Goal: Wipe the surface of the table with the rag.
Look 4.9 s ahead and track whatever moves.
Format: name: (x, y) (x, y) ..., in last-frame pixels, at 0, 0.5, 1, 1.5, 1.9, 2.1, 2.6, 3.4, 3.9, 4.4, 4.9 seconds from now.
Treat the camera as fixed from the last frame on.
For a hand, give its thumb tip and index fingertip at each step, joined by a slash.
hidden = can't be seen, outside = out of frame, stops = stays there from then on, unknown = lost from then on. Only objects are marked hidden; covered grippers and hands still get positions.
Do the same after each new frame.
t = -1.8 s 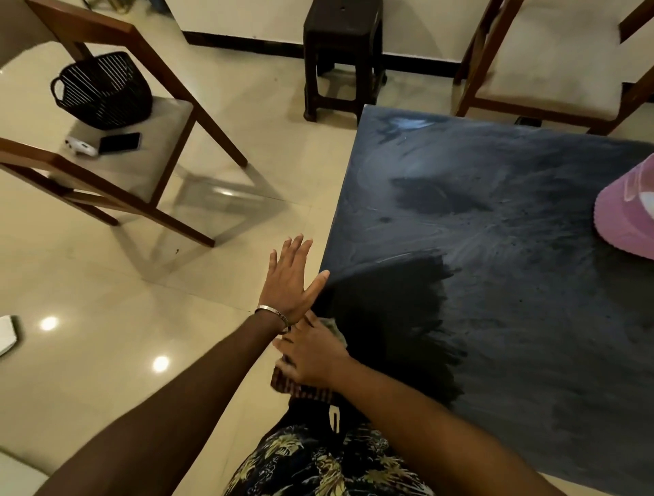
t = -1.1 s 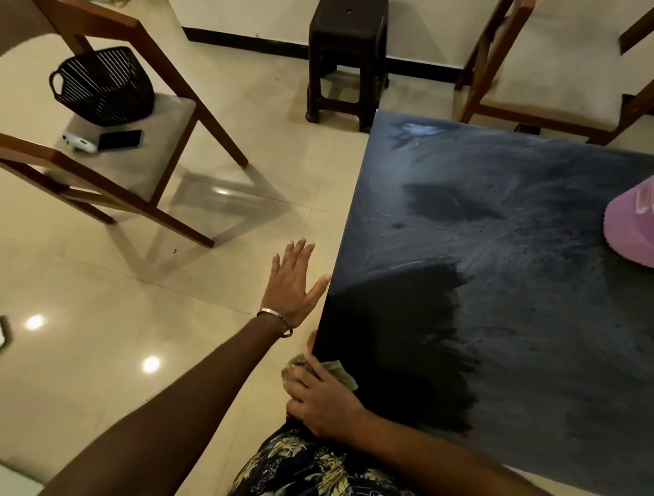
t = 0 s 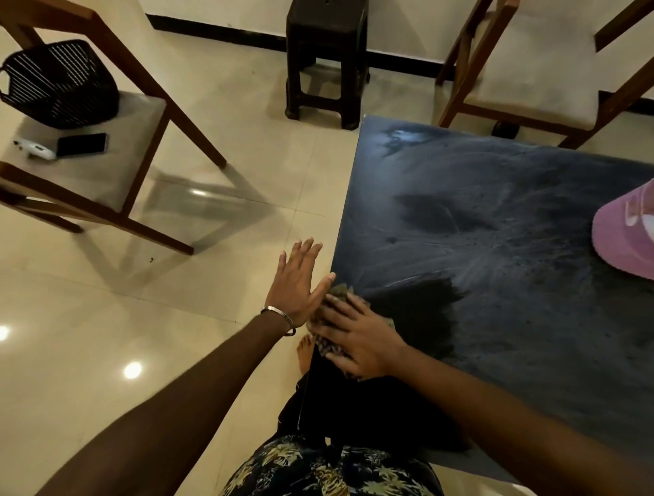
checkered cloth rag: (345, 329) (360, 216) (347, 281) (368, 144) (434, 146) (517, 164) (377, 170) (378, 250) (503, 290) (490, 313) (398, 342)
left hand: (330, 272)/(318, 242) (324, 231)/(314, 209) (337, 207)/(331, 189) (343, 154)/(332, 137) (354, 153)/(344, 136) (355, 158)/(346, 141) (357, 167)/(347, 146) (370, 219)/(358, 187) (373, 258)/(360, 222) (368, 273)/(357, 233) (394, 340)/(374, 289)
right hand: (326, 351)/(310, 321) (333, 231)/(336, 210) (322, 302)/(316, 277) (346, 152)/(349, 139) (423, 131)/(430, 124) (501, 155)/(520, 144) (353, 183)/(358, 164) (347, 263)/(352, 238) (478, 275)/(498, 269) (465, 313)/(484, 294) (362, 356)/(372, 321)

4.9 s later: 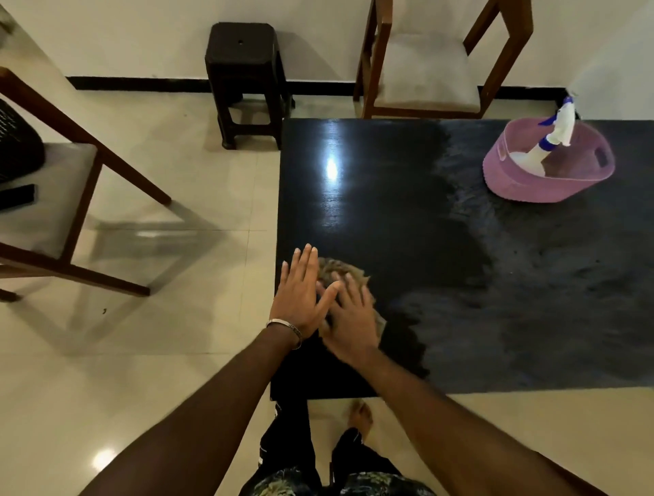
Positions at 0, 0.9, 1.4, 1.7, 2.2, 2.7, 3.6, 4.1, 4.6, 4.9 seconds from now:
checkered cloth rag: (347, 295) (371, 381) (537, 370) (570, 342) (383, 333) (515, 308) (464, 280) (626, 313) (621, 307) (517, 309)
left hand: (335, 282)/(313, 248) (379, 343)/(343, 300) (399, 339)/(367, 297) (400, 337)/(368, 296) (389, 331)/(355, 291) (403, 320)/(369, 282) (426, 247)/(397, 215) (493, 262)/(459, 229) (538, 287)/(497, 252) (539, 288)/(494, 256)
right hand: (318, 314)/(321, 283) (339, 405)/(337, 369) (525, 390)/(528, 361) (549, 334)/(563, 316) (353, 347)/(351, 307) (494, 299)/(507, 277) (443, 277)/(445, 251) (609, 308)/(622, 288) (599, 302)/(606, 279) (498, 313)/(487, 283)

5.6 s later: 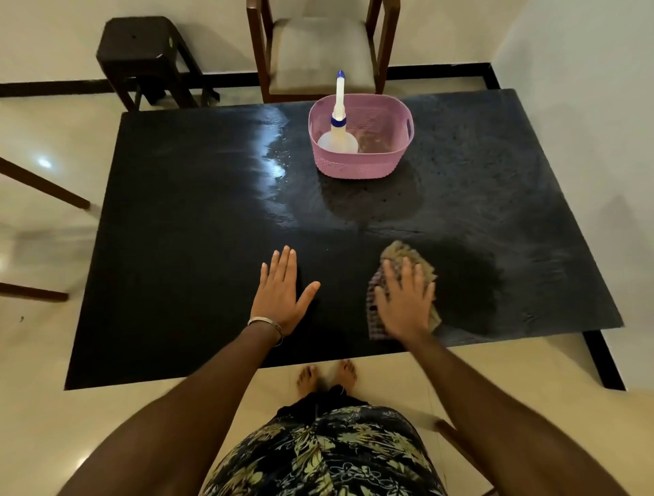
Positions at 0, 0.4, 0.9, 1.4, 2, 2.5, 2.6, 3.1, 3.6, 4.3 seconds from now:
checkered cloth rag: (402, 290) (370, 324) (506, 304) (505, 305) (557, 308) (568, 300) (526, 300) (344, 318) (416, 232) (412, 248)
left hand: (315, 282)/(291, 250) (340, 288)/(317, 252) (402, 291)/(377, 251) (464, 284)/(428, 249) (500, 285)/(462, 250) (466, 286)/(432, 251) (450, 283)/(416, 250) (347, 268)/(306, 243) (342, 259)/(305, 235) (401, 240)/(361, 218)
right hand: (380, 287)/(391, 261) (350, 337)/(349, 304) (488, 302)/(492, 276) (484, 306)/(483, 278) (539, 320)/(531, 291) (547, 302)/(552, 278) (502, 304)/(504, 276) (313, 334)/(297, 295) (396, 236)/(395, 213) (391, 254)/(382, 228)

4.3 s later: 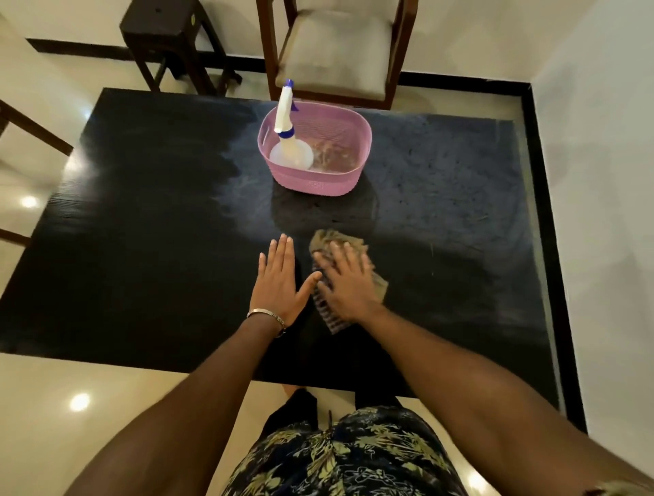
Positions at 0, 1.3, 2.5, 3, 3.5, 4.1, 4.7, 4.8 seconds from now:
checkered cloth rag: (345, 278) (522, 291) (526, 307) (514, 237) (507, 181) (496, 136) (422, 153) (435, 157)
left hand: (317, 271)/(288, 238) (430, 269)/(396, 233) (463, 236)/(439, 203) (451, 196)/(430, 167) (454, 156)/(434, 130) (453, 144)/(431, 119) (431, 148)/(407, 124) (432, 152)/(409, 127)
right hand: (320, 281)/(320, 251) (503, 286)/(510, 262) (509, 295)/(524, 279) (497, 232)/(512, 213) (492, 175)/(504, 157) (485, 124)/(493, 115) (401, 159)/(403, 135) (419, 158)/(420, 138)

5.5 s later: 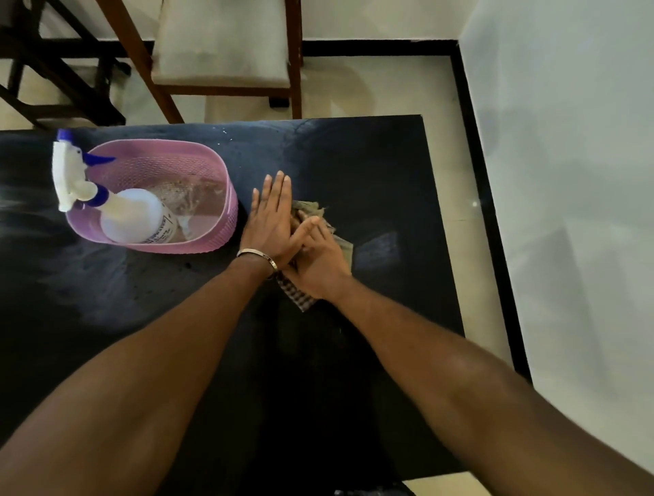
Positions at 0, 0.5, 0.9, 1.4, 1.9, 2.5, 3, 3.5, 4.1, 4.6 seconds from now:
checkered cloth rag: (315, 254) (338, 269) (386, 278) (308, 339) (385, 324) (390, 318) (265, 296) (162, 305) (212, 320) (239, 320)
left hand: (313, 216)/(286, 177) (317, 245)/(288, 204) (320, 262)/(288, 218) (301, 319)/(274, 267) (292, 340)/(256, 287) (206, 351)/(172, 299) (73, 342)/(46, 293) (14, 343)/outside (25, 329)/(4, 284) (51, 333)/(38, 285)
right hand: (281, 263)/(285, 226) (309, 276)/(322, 240) (363, 287)/(369, 253) (267, 363)/(274, 321) (358, 344)/(363, 305) (356, 332)/(376, 297) (208, 311)/(223, 275) (82, 328)/(93, 286) (141, 345)/(148, 306) (169, 334)/(194, 302)

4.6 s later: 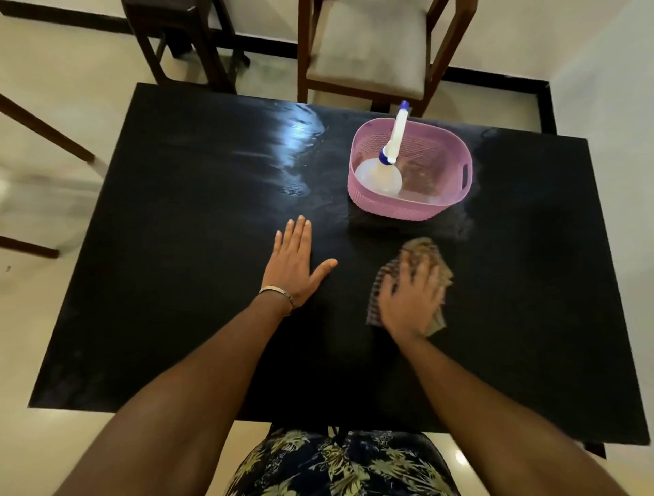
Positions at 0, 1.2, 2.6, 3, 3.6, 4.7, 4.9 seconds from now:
checkered cloth rag: (411, 286) (470, 242) (391, 291) stops
pink plastic basket with spray bottle: (410, 169) (410, 169) (398, 166) (326, 156) (176, 180) (137, 205) (137, 205)
left hand: (333, 258)/(306, 221) (387, 245)/(355, 211) (352, 184)/(346, 181) (282, 180)/(277, 177) (139, 220)/(140, 214) (206, 223)/(186, 231) (274, 200)/(245, 208)
right hand: (389, 281)/(406, 259) (445, 235)/(458, 215) (424, 206)/(434, 185) (359, 194)/(367, 168) (229, 207)/(228, 179) (290, 186)/(302, 198) (350, 180)/(355, 191)

